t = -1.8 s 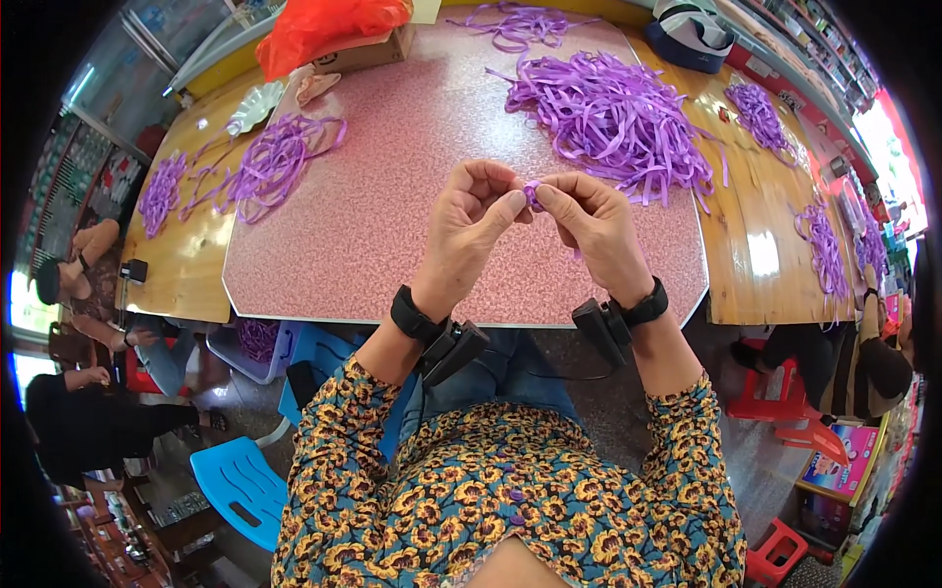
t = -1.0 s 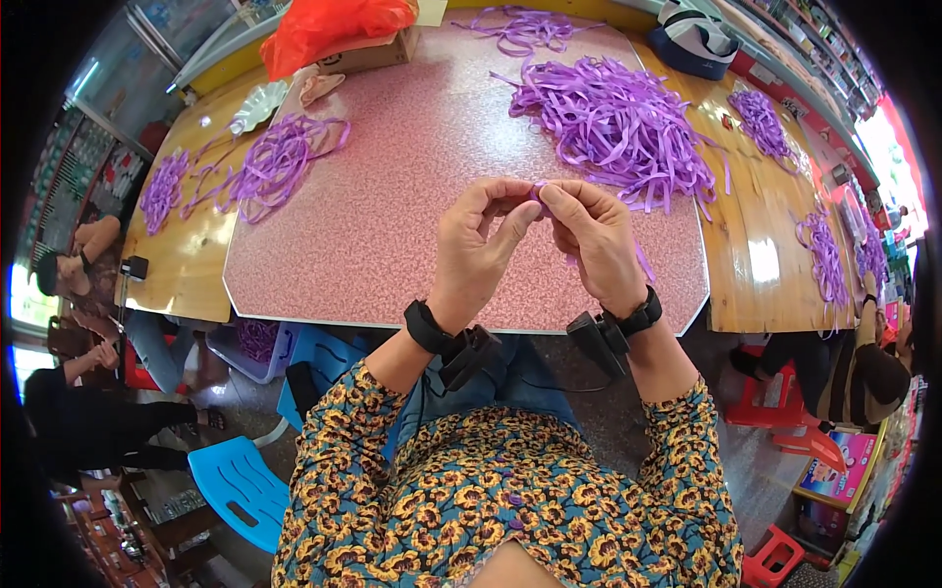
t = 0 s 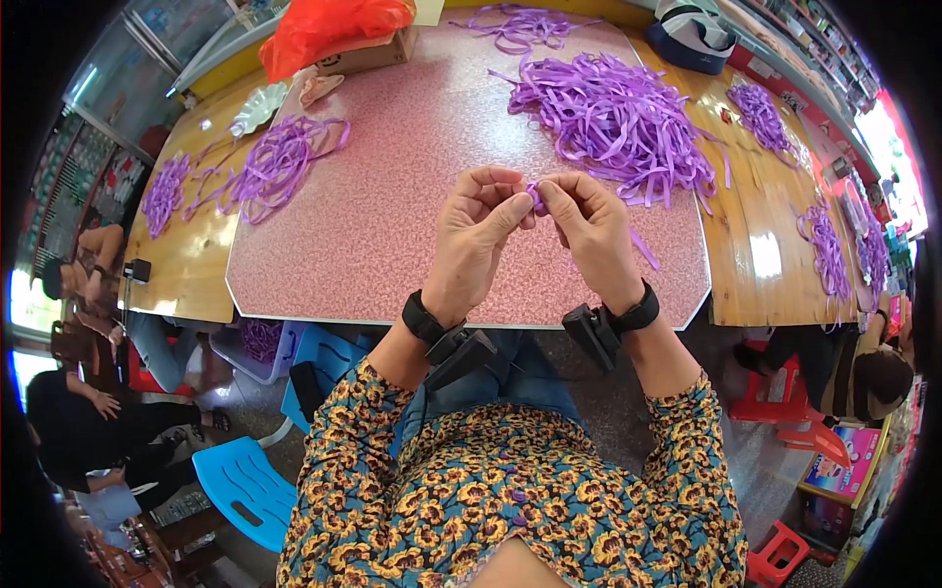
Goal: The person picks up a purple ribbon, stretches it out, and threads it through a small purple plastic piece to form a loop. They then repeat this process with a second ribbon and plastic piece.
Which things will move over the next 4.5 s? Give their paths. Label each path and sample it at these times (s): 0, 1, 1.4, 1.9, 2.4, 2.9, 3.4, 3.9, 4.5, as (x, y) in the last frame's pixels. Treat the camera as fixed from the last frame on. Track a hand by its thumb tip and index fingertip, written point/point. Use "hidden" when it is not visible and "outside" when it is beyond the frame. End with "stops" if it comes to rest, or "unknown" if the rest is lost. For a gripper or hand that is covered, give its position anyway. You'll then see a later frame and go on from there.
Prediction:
left hand: (520, 198)/(515, 175) (519, 193)/(513, 177) (527, 197)/(525, 177) (524, 203)/(516, 191) (521, 202)/(525, 191) (530, 204)/(522, 183) (526, 199)/(524, 187) (524, 208)/(525, 194) (532, 209)/(535, 194)
right hand: (546, 187)/(536, 190) (549, 179)/(548, 162) (550, 181)/(546, 162) (540, 181)/(537, 161) (540, 186)/(529, 167) (550, 195)/(551, 163) (553, 195)/(559, 156) (550, 191)/(550, 162) (556, 188)/(549, 176)

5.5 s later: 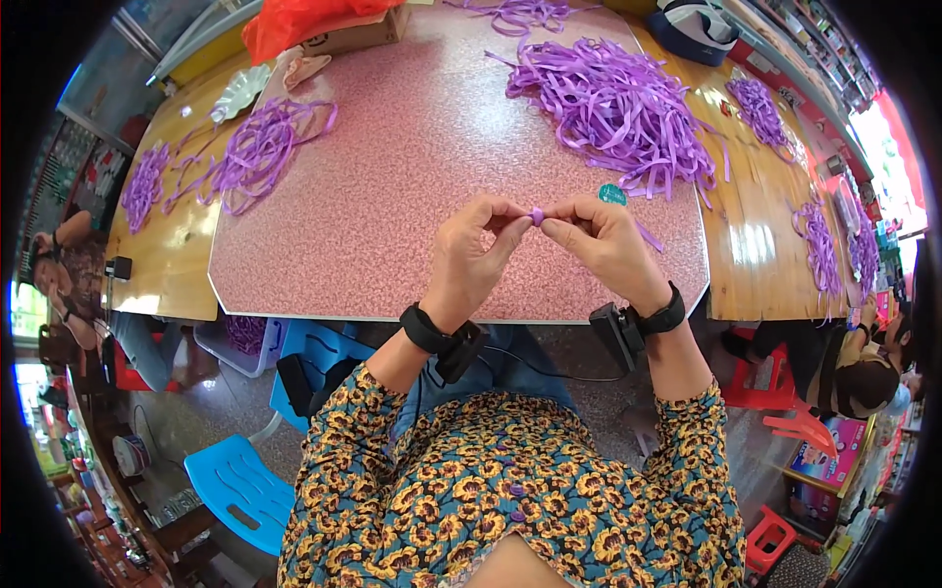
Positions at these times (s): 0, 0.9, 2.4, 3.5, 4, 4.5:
purple ribbon: (537, 216) (533, 229) (525, 231) (521, 238) (519, 241) (600, 211)
left hand: (525, 224)/(518, 215) (520, 229)/(519, 228) (517, 236)/(519, 237) (513, 240)/(515, 240) stops
right hand: (547, 226)/(541, 222) (541, 233)/(533, 227) (535, 236)/(530, 229) (531, 242)/(526, 239) (533, 236)/(530, 228) (526, 243)/(522, 240)

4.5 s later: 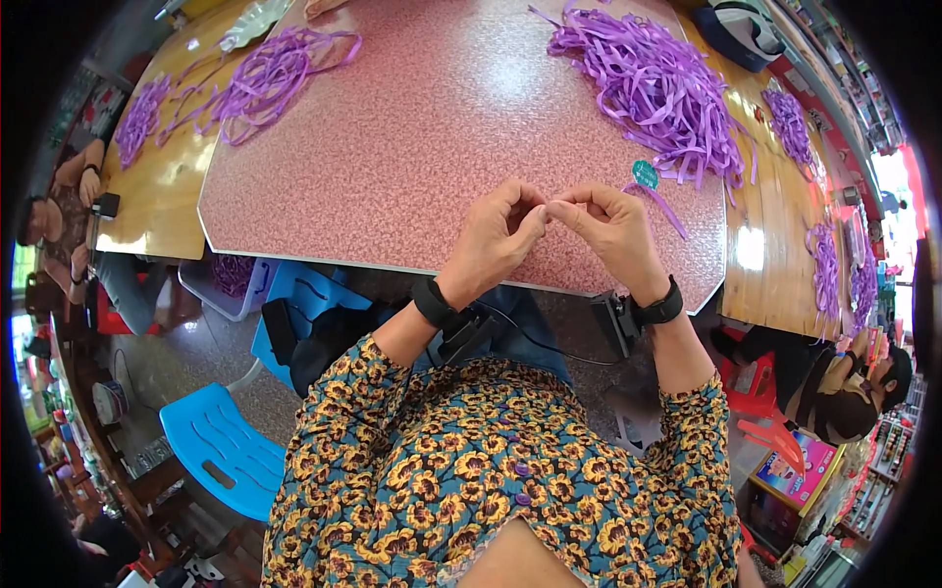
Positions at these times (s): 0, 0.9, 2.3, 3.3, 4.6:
purple ribbon: (642, 191) (637, 187) (634, 189) (644, 220) (570, 170)
left hand: (545, 211)/(543, 207) (545, 211)/(541, 206) (545, 207)/(543, 195) (502, 255)/(484, 273) (409, 164)/(408, 163)
right hand: (560, 210)/(555, 206) (562, 206)/(557, 204) (563, 216)/(560, 217) (553, 256)/(563, 254) (738, 184)/(743, 175)

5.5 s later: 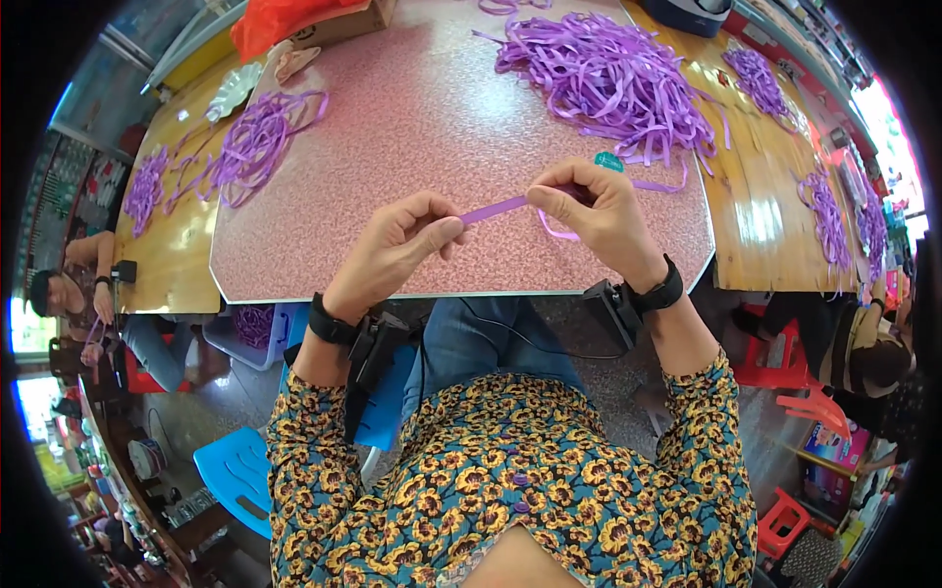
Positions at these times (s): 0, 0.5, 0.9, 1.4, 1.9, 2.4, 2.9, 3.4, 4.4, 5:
purple ribbon: (515, 204) (509, 190) (542, 250) (523, 206) (507, 204) (509, 194) (530, 231) (521, 235) (520, 221) (520, 224)
left hand: (456, 224)/(459, 227) (495, 219)/(498, 208) (497, 236)/(506, 227) (496, 206)/(495, 198) (496, 201)/(494, 197) (496, 206)/(494, 200) (486, 197)/(497, 193) (493, 197)/(493, 190) (487, 197)/(480, 185) (491, 199)/(491, 184)
right hand: (535, 198)/(536, 195) (515, 206)/(513, 206) (508, 204)/(501, 218) (523, 192)/(515, 190) (524, 205)/(519, 194) (519, 203)/(523, 198) (520, 194)/(512, 192) (523, 187)/(517, 159) (531, 176)/(535, 146) (526, 181)/(529, 152)

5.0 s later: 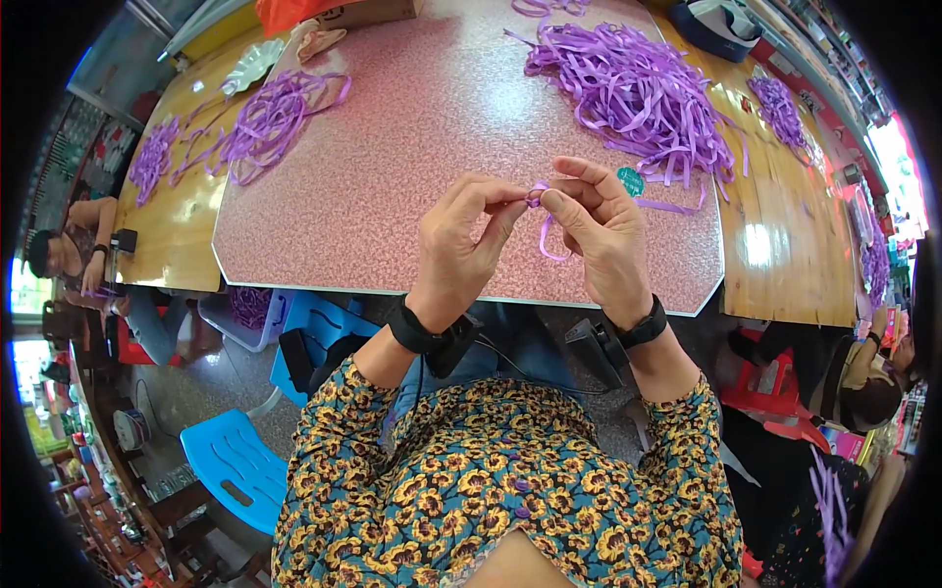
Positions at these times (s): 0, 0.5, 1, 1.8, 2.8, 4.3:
purple ribbon: (545, 235) (555, 243) (557, 239) (561, 253) (556, 261) (546, 267)
left hand: (518, 207)/(520, 193) (514, 209)/(513, 195) (516, 214)/(516, 198) (519, 215)/(515, 210) (521, 221)/(521, 214) (515, 226)/(513, 217)
right hand: (556, 193)/(560, 163) (554, 211)/(547, 200) (547, 215)/(538, 204) (545, 216)/(542, 206) (549, 213)/(542, 201) (536, 219)/(535, 218)

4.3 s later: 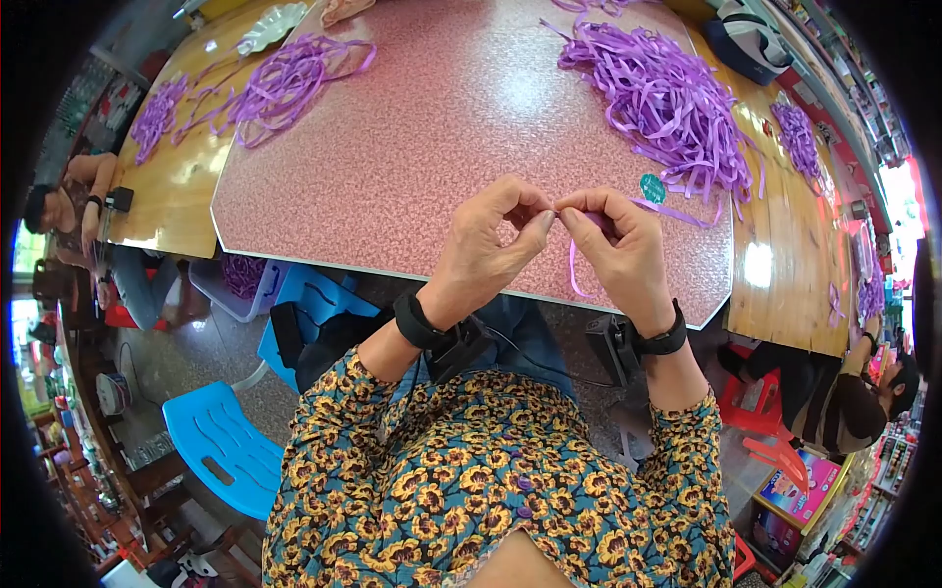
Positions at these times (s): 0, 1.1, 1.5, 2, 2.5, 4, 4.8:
purple ribbon: (573, 265) (571, 264) (572, 269) (574, 274) (575, 284) (558, 213) (557, 204)
left hand: (545, 220)/(544, 210) (552, 222)/(546, 203) (534, 224)/(532, 236) (525, 215)/(522, 220) (520, 216)/(519, 227) (549, 231)/(563, 198) (454, 207)/(456, 191)
right hand: (568, 215)/(566, 214) (570, 218)/(571, 216) (566, 231)/(566, 221) (557, 229)/(560, 221) (550, 229)/(556, 223) (578, 219)/(578, 207) (653, 227)/(647, 231)

